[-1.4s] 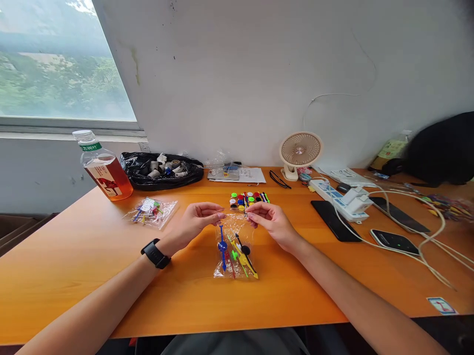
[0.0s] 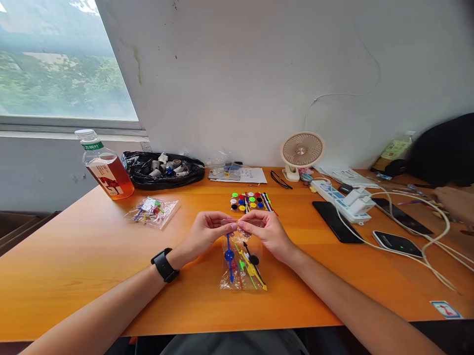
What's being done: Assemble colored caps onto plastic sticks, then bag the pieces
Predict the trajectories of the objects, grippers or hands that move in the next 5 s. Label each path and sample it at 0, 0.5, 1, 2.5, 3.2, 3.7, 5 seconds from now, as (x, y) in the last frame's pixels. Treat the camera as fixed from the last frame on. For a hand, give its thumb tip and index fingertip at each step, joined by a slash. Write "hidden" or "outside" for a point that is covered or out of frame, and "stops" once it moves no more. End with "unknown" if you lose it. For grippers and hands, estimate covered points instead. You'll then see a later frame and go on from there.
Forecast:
clear bag of colored arrow spinners: (243, 261) (240, 249) (238, 244) (234, 258) (241, 247) (242, 258) hidden
left hand: (240, 225)/(239, 224) (228, 217)/(224, 224) (224, 214)/(226, 214) (231, 226)/(224, 229) (228, 220)/(226, 223) (236, 231)/(236, 225) (195, 196)/(198, 197)
right hand: (238, 224)/(239, 224) (250, 218)/(246, 215) (253, 218)/(246, 217) (245, 227)/(244, 227) (254, 218)/(245, 219) (235, 230)/(236, 235) (241, 227)/(240, 235)

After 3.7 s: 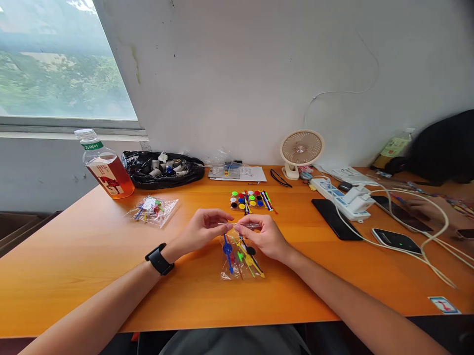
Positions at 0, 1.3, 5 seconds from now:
clear bag of colored arrow spinners: (241, 255) hidden (167, 200)
left hand: (235, 228)/(235, 223) (195, 194)/(198, 196) unknown
right hand: (234, 227)/(235, 232) (240, 224)/(239, 233) (245, 203)/(246, 200)

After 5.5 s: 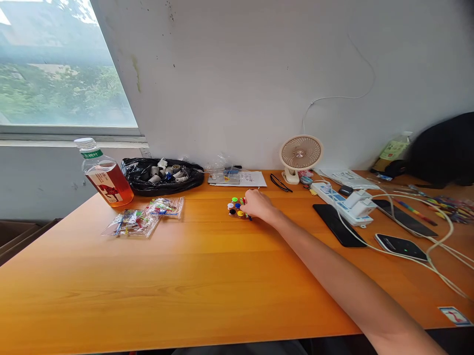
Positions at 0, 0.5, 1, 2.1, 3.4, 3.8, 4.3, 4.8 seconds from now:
right hand: (245, 208)/(246, 206) (246, 199)/(248, 199) (251, 193)/(250, 195) (242, 231)/(242, 229) (240, 243)/(252, 244) (242, 232)/(248, 240) (249, 212)/(269, 232) (248, 224)/(262, 235)

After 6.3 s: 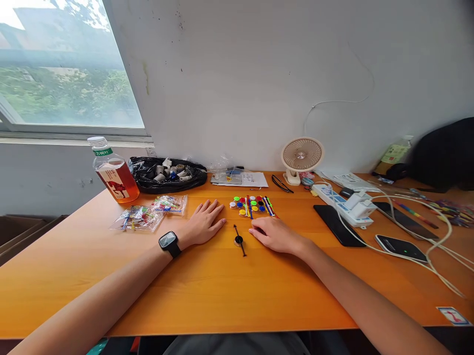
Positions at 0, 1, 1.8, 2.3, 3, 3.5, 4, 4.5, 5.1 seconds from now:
black plastic arrow stick: (239, 240) (239, 240) (245, 248) (230, 231) (212, 211) stops
white plastic arrow stick: hidden hidden hidden hidden (248, 207) (248, 212) (247, 225) (244, 235) (240, 229)
white round cap: (233, 204) (233, 204) (233, 204) (233, 204) hidden hidden (240, 234) (240, 234) (238, 237)
left hand: (225, 220)/(225, 207) (225, 220)/(225, 206) (244, 252)/(249, 248) (217, 218)/(230, 210) (232, 227)/(241, 209) (232, 230)/(241, 227) (238, 239)/(245, 234) (240, 236)/(243, 236) (240, 232)/(242, 231)
right hand: (250, 229)/(260, 237) (251, 230)/(260, 237) (247, 224)/(250, 221) (246, 224)/(245, 212) (246, 227)/(246, 222) (247, 224)/(246, 222) (248, 224)/(246, 224) (248, 228)/(244, 231) (246, 229)/(244, 232)

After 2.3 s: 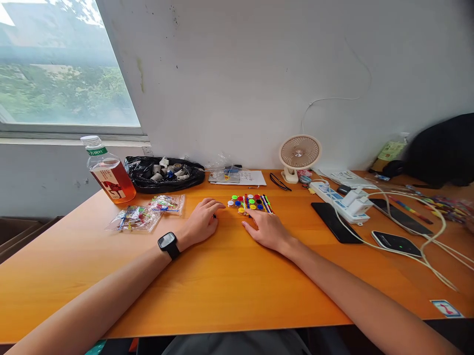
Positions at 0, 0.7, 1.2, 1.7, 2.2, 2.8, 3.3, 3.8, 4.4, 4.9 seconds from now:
black plastic arrow stick: (228, 230) (210, 210) stops
white plastic arrow stick: hidden (245, 206) (246, 211) (245, 224) (242, 234) (238, 228) (233, 233) (235, 234) stops
white round cap: (230, 203) hidden hidden (238, 232) (238, 233) (236, 236) stops
left hand: (215, 217)/(228, 209) (230, 225)/(239, 208) (230, 228)/(239, 226) (236, 238)/(243, 233) (238, 235)/(241, 234) (237, 230)/(240, 230) (238, 238)/(237, 236) (237, 236)/(237, 237) (236, 236)/(237, 239) (233, 237)/(237, 242)
right hand: (245, 222)/(243, 211) (244, 225)/(244, 221) (245, 223)/(244, 220) (246, 223)/(244, 223) (246, 227)/(243, 230) (243, 227)/(242, 231) (241, 234)/(237, 234) (240, 234)/(243, 241) (242, 237)/(241, 243) (244, 236)/(244, 242)

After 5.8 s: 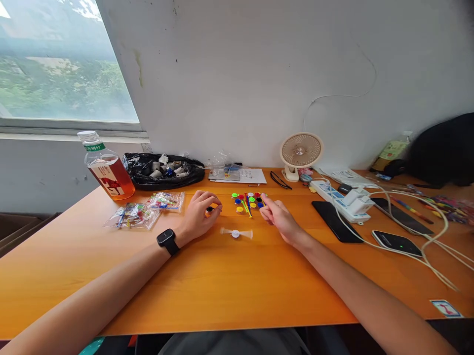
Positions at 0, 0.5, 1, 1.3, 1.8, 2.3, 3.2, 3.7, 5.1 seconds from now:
black plastic arrow stick: (210, 208) (212, 208) (219, 207) (218, 206) (220, 214) (219, 216) (219, 216) hidden hidden
black round cap: (210, 209) (210, 209) (216, 207) (216, 207) (216, 213) (218, 217) (218, 217) hidden hidden
left hand: (220, 206)/(221, 208) (212, 210)/(217, 206) (224, 209)/(223, 207) (223, 209)/(225, 206) (221, 208)/(223, 209) (215, 199)/(219, 208) (220, 203)/(221, 214) (240, 243)/(240, 228) (223, 214)/(217, 210)
right hand: (261, 194)/(277, 219) (253, 209)/(261, 220) (251, 210)/(257, 220) (249, 212)/(255, 222) (248, 213)/(256, 223) (248, 213)/(256, 224) (247, 216)/(254, 226) (240, 231)/(238, 239) (253, 214)/(257, 217)

